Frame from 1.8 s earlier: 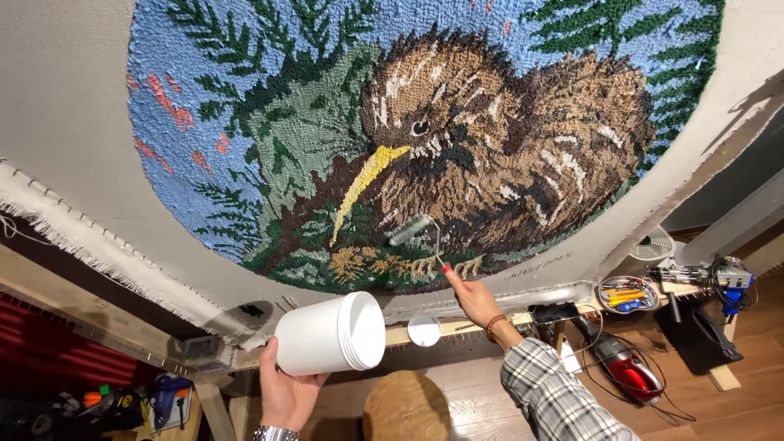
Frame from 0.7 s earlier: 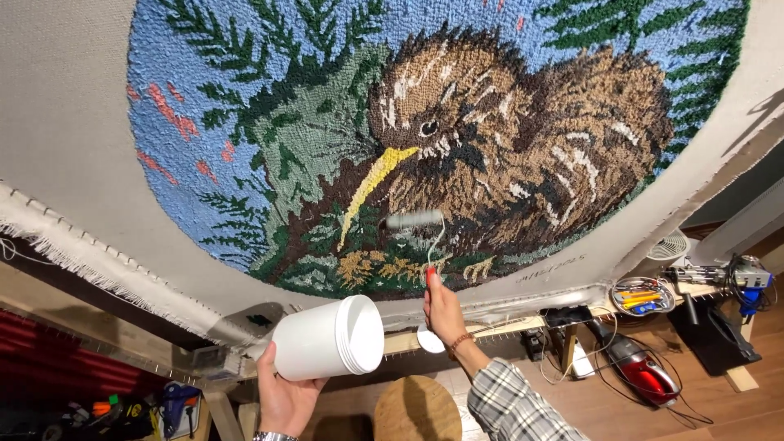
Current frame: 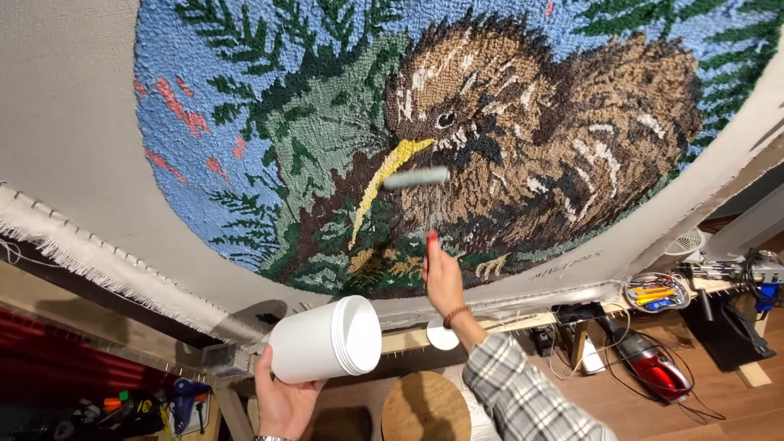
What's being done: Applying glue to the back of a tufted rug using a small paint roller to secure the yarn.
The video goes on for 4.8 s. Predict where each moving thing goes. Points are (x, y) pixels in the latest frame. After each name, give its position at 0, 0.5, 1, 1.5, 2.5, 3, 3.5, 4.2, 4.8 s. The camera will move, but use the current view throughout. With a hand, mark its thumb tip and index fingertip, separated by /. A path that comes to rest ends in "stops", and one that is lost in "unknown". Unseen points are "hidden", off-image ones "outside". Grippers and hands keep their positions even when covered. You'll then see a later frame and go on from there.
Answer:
small paint roller with red handle: (432, 233) (469, 257) (470, 251) (434, 224) (477, 289) (463, 275) (469, 269) (519, 274) (522, 278)
white plastic glue jar: (323, 339) (334, 335) (338, 327) (329, 329) (329, 330) (330, 329) (328, 330) (348, 315) (379, 311)
left hand: (266, 347)/(290, 331) (277, 340)/(301, 325) (281, 330)/(301, 317) (272, 334)/(293, 319) (274, 333)/(295, 320) (274, 331)/(296, 320) (272, 332)/(294, 320) (296, 311)/(318, 303) (329, 309)/(346, 301)
right hand: (433, 243)/(423, 270) (471, 269)/(475, 290) (472, 263)/(477, 285) (436, 234)/(434, 255) (479, 295)/(477, 324) (468, 281)/(454, 309) (476, 274)/(453, 294) (518, 281)/(508, 287) (526, 288)/(511, 295)

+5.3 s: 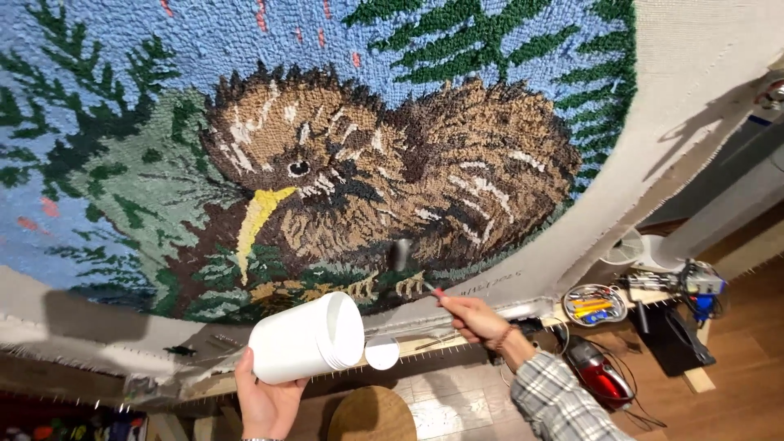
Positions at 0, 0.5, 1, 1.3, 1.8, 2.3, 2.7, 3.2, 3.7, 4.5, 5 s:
small paint roller with red handle: (436, 292) (448, 285) (444, 288) (399, 294) (435, 293) (450, 297) (396, 307) (414, 310) (406, 310) (405, 320) (459, 324)
white plastic glue jar: (306, 338) (299, 354) (299, 369) (306, 383) (323, 372) (304, 371) (288, 369) (272, 371) (251, 388) (254, 377) (281, 368)
left hand: (247, 348)/(269, 331) (239, 374)/(258, 350) (239, 395)/(257, 366) (247, 414)/(266, 383) (264, 400)/(282, 371) (243, 397)/(264, 368) (228, 394)/(251, 366) (211, 395)/(233, 369) (185, 416)/(212, 387) (192, 400)/(216, 375) (223, 385)/(246, 362)
right hand: (444, 300)/(433, 305) (459, 293)/(447, 299) (454, 295)/(446, 306) (407, 301)/(399, 312) (442, 298)/(435, 309) (457, 303)/(459, 317) (403, 313)/(406, 328) (419, 316)/(420, 328) (414, 316)/(421, 329) (411, 330)/(417, 345) (465, 331)/(476, 353)

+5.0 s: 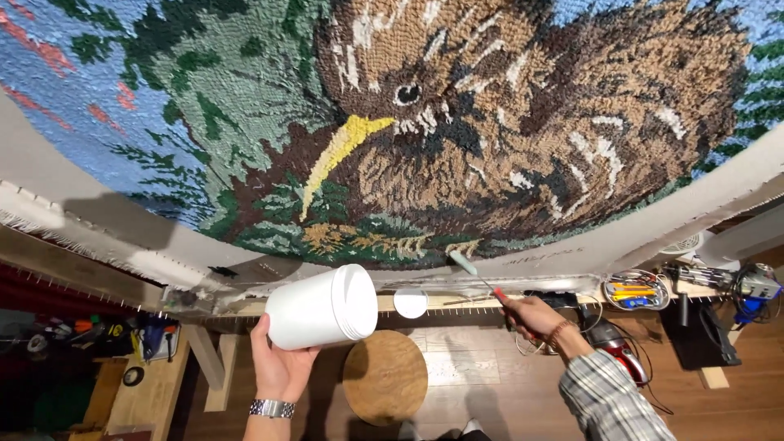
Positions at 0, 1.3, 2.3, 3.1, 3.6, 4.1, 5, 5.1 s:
small paint roller with red handle: (496, 292) (455, 275) (448, 272) (450, 270) (446, 275) (440, 276) stops
white plastic glue jar: (321, 307) (328, 307) (312, 315) (300, 324) (290, 335) (302, 333) (291, 347) (295, 345)
left hand: (266, 316)/(286, 296) (271, 312)/(293, 295) (256, 322)/(275, 303) (241, 334)/(265, 314) (229, 350)/(256, 326) (242, 345)/(266, 323) (231, 361)/(254, 340) (235, 359)/(259, 339)
right hand: (501, 299)/(509, 322) (455, 287)/(455, 292) (448, 283)/(447, 291) (450, 280)/(450, 290) (441, 278)/(445, 292) (435, 293)/(436, 298) stops

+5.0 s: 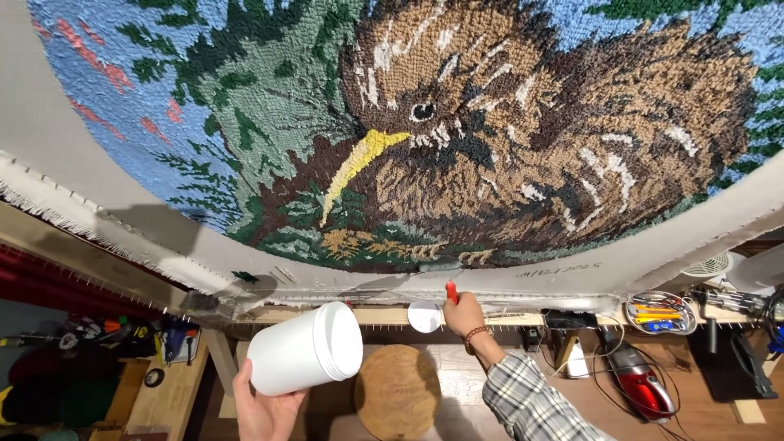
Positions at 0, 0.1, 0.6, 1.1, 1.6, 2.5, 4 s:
small paint roller with red handle: (451, 285) (450, 285) (448, 285) (446, 283) (444, 284) (467, 262) (483, 291)
white plastic glue jar: (304, 349) (308, 348) (304, 350) (305, 346) (304, 347) (328, 327) (342, 329)
left hand: (246, 359)/(269, 341) (251, 357)/(274, 340) (245, 361)/(269, 347) (245, 357)/(269, 339) (245, 357)/(270, 340) (273, 332)/(295, 316) (287, 327)/(308, 319)
right hand: (447, 299)/(446, 309) (447, 300)/(445, 311) (444, 294)/(444, 308) (443, 292)/(445, 302) (443, 294)/(444, 301) (470, 283)/(467, 295) (483, 302)/(475, 315)

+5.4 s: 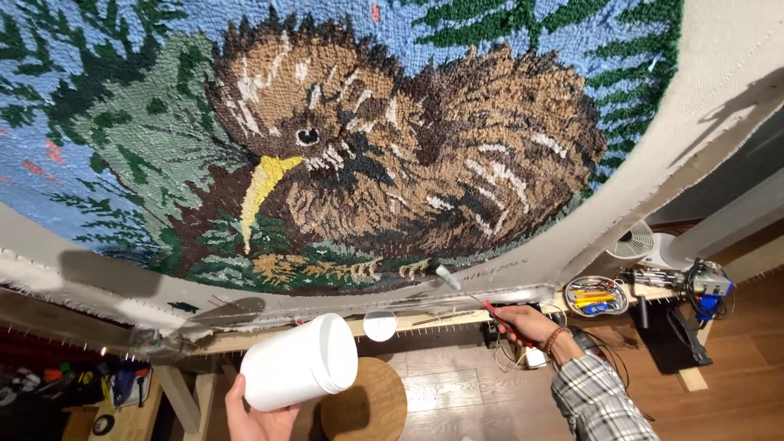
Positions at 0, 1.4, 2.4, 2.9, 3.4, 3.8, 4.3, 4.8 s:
small paint roller with red handle: (486, 305) (452, 288) (509, 269) (502, 266) (489, 266) (474, 266) (465, 268) (487, 266)
white plastic glue jar: (299, 363) (344, 377) (360, 355) (370, 341) (369, 339) (367, 343) (358, 350) (356, 348)
left hand: (236, 372)/(258, 360) (287, 400)/(302, 384) (304, 371)/(319, 356) (318, 354)/(333, 334) (317, 350)/(332, 332) (314, 356)/(328, 338) (303, 365)/(318, 346) (302, 364)/(318, 346)
right hand: (497, 312)/(485, 314) (460, 294)/(461, 309) (523, 284)/(510, 285) (516, 281)/(505, 285) (501, 280)/(490, 283) (485, 281)/(481, 288) (474, 282)/(476, 290) (498, 279)/(485, 280)

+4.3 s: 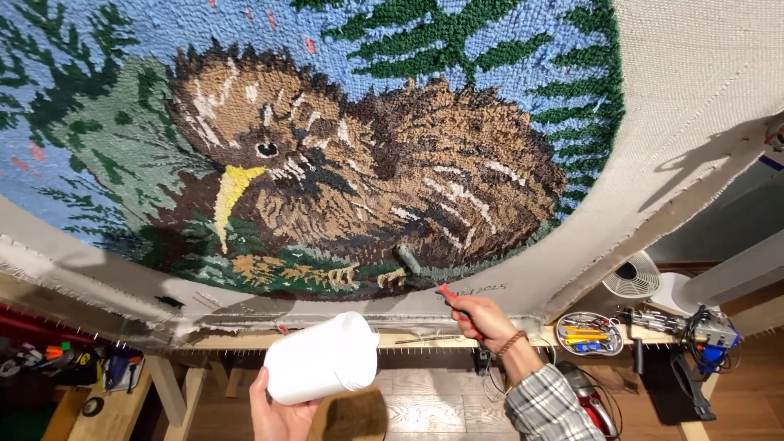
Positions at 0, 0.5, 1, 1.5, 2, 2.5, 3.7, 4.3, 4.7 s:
small paint roller with red handle: (442, 288) (464, 288) (489, 289) (474, 285) (543, 278) (528, 278) (568, 282) (541, 287) (536, 277)
white plastic glue jar: (321, 359) (319, 357) (323, 353) (336, 354) (342, 343) (344, 337) (366, 340) stops
left hand: (261, 366)/(283, 349) (259, 366)/(283, 350) (264, 359)/(285, 346) (277, 358)/(299, 345) (286, 346)/(304, 335) (289, 338)/(311, 325) (312, 335)/(333, 328) (311, 335)/(327, 330) (308, 335)/(324, 329)
right hand: (450, 303)/(451, 311) (473, 303)/(461, 303) (498, 302)/(486, 301) (481, 300)/(484, 311) (554, 296)/(546, 277) (539, 294)/(527, 280) (574, 305)/(570, 287) (537, 316)/(547, 293) (530, 306)/(542, 279)

